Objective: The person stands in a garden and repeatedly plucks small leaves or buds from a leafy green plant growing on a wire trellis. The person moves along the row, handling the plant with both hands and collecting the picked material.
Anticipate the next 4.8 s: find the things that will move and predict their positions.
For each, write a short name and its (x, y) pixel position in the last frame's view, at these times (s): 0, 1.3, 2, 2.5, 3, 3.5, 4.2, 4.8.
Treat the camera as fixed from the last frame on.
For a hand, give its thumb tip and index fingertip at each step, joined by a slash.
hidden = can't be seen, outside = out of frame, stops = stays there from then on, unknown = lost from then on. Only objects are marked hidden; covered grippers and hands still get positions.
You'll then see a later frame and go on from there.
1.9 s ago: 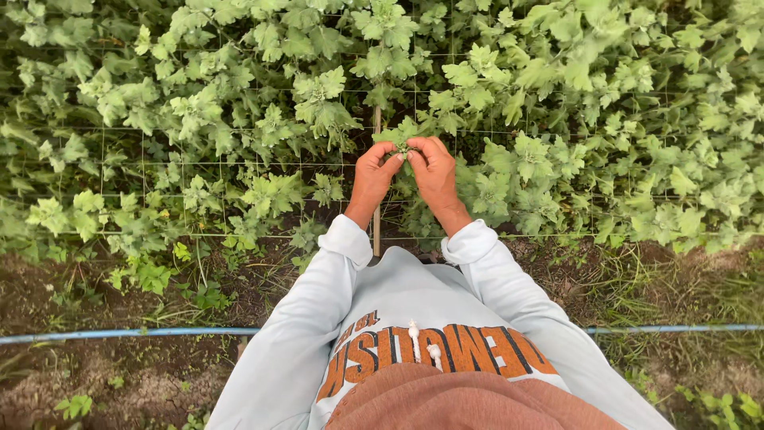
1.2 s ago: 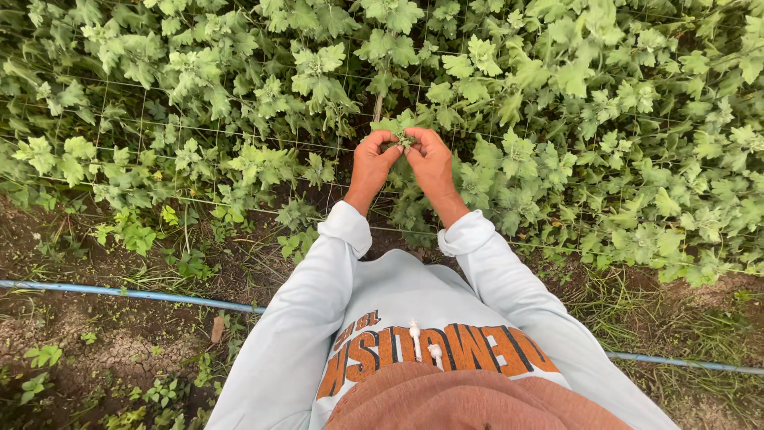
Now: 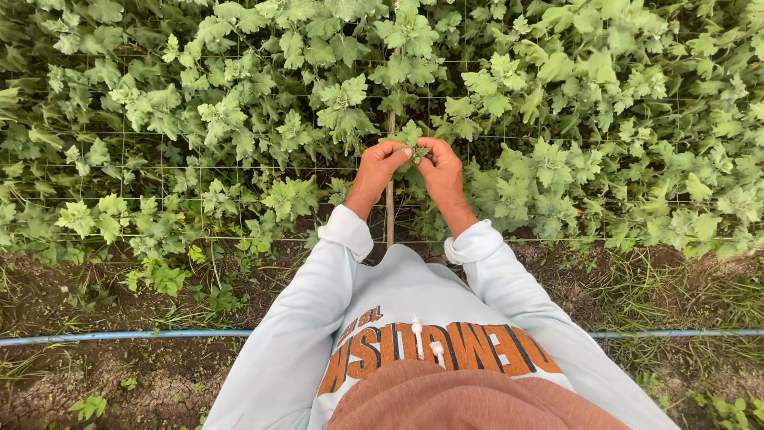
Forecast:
small leafy plant shoot: (412, 142) (418, 152) (415, 148) (409, 150) (392, 147) (390, 161) (376, 177) (362, 165)
left hand: (406, 149)/(411, 153) (415, 163)/(419, 156) (407, 164)/(408, 165) (402, 166)/(401, 169) (376, 166)/(383, 167) (296, 177)/(287, 170) (296, 225)/(290, 218) (211, 124)/(183, 104)
right hand: (421, 157)/(419, 142) (424, 163)/(425, 148) (428, 163)/(426, 144) (419, 166)/(416, 154) (404, 165)/(405, 150) (407, 178)/(406, 168) (396, 192)/(393, 181) (384, 187)/(381, 172)

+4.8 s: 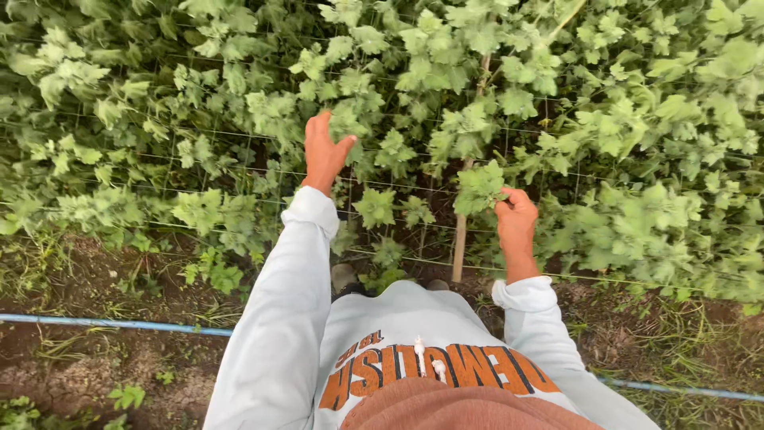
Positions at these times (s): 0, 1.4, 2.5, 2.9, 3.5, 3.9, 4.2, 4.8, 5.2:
tall leafy plant shoot: (528, 60) (481, 8) (425, 91) (421, 95) (417, 100) (411, 101) (406, 102) stops
left hand: (352, 134)/(328, 113) (353, 161)/(356, 162) (418, 100)/(421, 105) (416, 98)/(419, 105) (409, 108)/(407, 100) (407, 114)/(404, 111) (401, 118)/(396, 120) (393, 119)/(390, 124) (392, 122)/(393, 125)
right hand: (500, 210)/(498, 196) (476, 3)/outside (426, 101)/(435, 92) (435, 99)/(431, 100) (426, 104)/(422, 109) (420, 111)/(415, 114) (414, 114)/(409, 116) stops

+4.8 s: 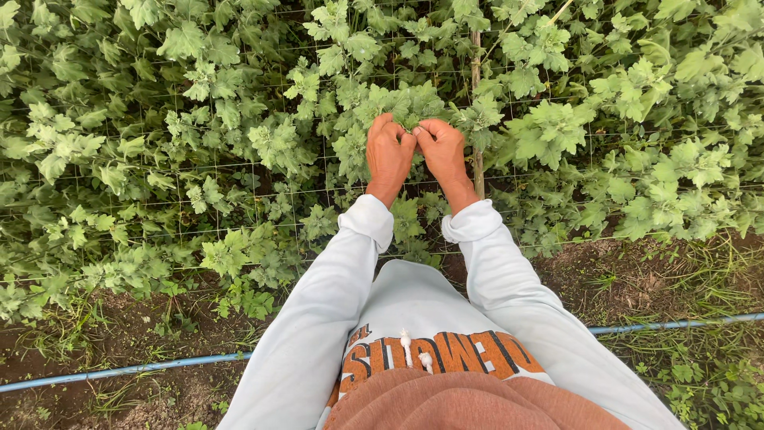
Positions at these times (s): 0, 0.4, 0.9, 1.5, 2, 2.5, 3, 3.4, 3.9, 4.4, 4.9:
tall leafy plant shoot: (406, 107) (408, 108) (414, 109) (422, 112) (424, 112) (422, 118) (406, 114) hidden hidden hidden hidden
bushy leafy plant shoot: hidden hidden hidden hidden hidden hidden hidden hidden hidden outside (109, 80)
left hand: (407, 136)/(404, 141) (406, 139)/(407, 141) (412, 134)/(410, 130) (427, 130)/(427, 131) (425, 133)/(430, 133) (423, 150)/(427, 149) (351, 195)/(351, 200) (256, 242)/(261, 244) (173, 279)/(168, 292) (124, 250)/(127, 256) (91, 100)/(97, 85)
right hand: (420, 127)/(415, 129) (422, 129)/(418, 131) (433, 126)/(429, 127) (444, 129)/(442, 130) (442, 131)/(441, 131) (448, 136)/(446, 139) (437, 127)/(436, 124) (313, 110)/(309, 96) outside outside (167, 114)/(173, 121)

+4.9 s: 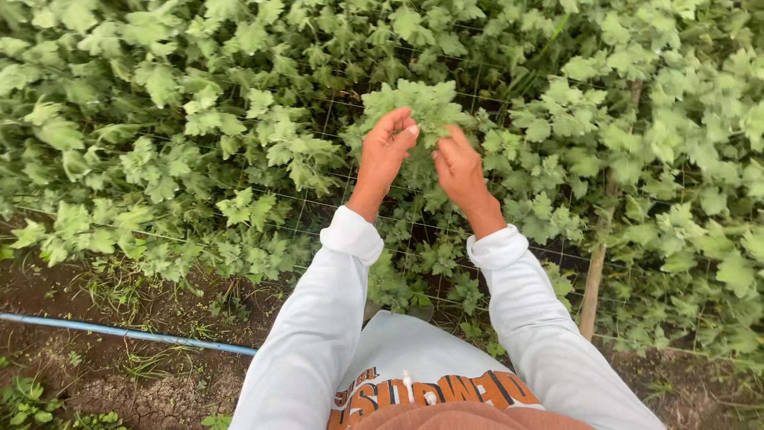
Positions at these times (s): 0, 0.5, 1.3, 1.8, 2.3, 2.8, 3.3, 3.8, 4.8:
bushy leafy plant shoot: (415, 110) (428, 118) (435, 128) (433, 133) (427, 135) (428, 137) (430, 140) (434, 142) (426, 140)
left hand: (413, 129)/(408, 113) (434, 140)/(437, 138) (445, 160)/(454, 147) (449, 167)/(451, 150) (442, 163)/(449, 158) (449, 170)/(453, 166) (453, 180)/(460, 175) (440, 170)/(448, 169) (440, 171)/(441, 179)
right hand: (436, 148)/(438, 155) (449, 158)/(447, 161) (466, 153)/(463, 161) (479, 169)/(471, 162) (457, 173)/(451, 177) (461, 178)/(458, 182) (462, 185)/(463, 189) (462, 186)/(461, 187) (464, 178)/(456, 166)

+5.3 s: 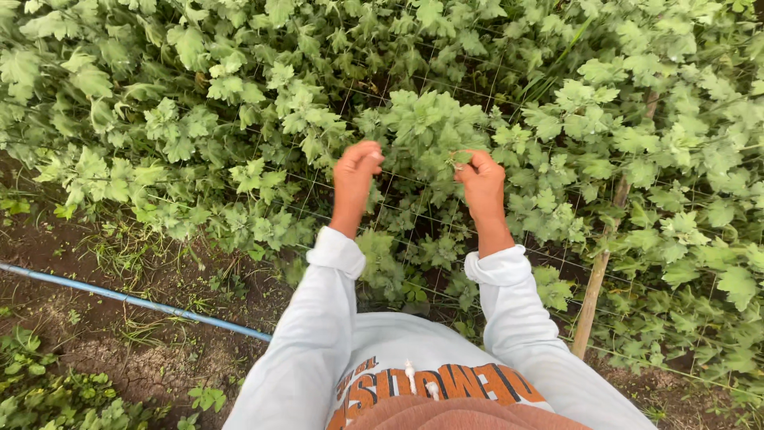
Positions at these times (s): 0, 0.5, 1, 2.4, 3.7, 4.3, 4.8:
bushy leafy plant shoot: (432, 125) (420, 122) (390, 109) hidden hidden hidden hidden
broad-leaved plant shoot: hidden outside outside (152, 113) (57, 96) (36, 88) (37, 84)
left hand: (378, 155)/(381, 152) (164, 49)/(151, 41) outside (156, 142)/(175, 119) (69, 123)/(82, 118) (59, 118)/(72, 114) (55, 117)/(68, 113)
right hand: (460, 164)/(455, 157) (443, 159)/(441, 153) (413, 149)/(412, 161) (165, 139)/(167, 129) (83, 124)/(80, 121) (47, 118)/(57, 105) (61, 114)/(64, 110)

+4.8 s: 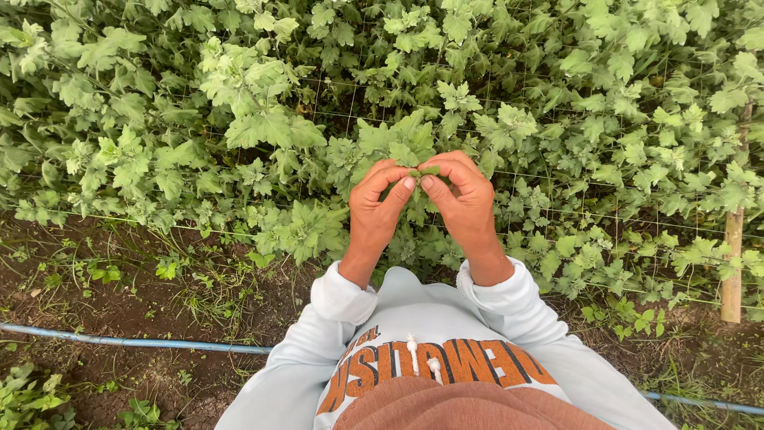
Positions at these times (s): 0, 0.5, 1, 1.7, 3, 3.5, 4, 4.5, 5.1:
left hand: (407, 177)/(414, 171) (398, 171)/(406, 159) (402, 174)/(410, 158) (419, 181)/(426, 166) (407, 176)/(415, 164) (392, 166)/(402, 151) (403, 168)/(410, 154) (411, 175)/(419, 158) (417, 181)/(413, 157)
right hand: (428, 174)/(424, 168) (435, 171)/(431, 168) (429, 173)/(422, 172) (447, 176)/(441, 180) (439, 175)/(432, 180) (464, 174)/(459, 178) (423, 181)/(428, 171) (440, 167)/(434, 170) (428, 174)/(423, 171)

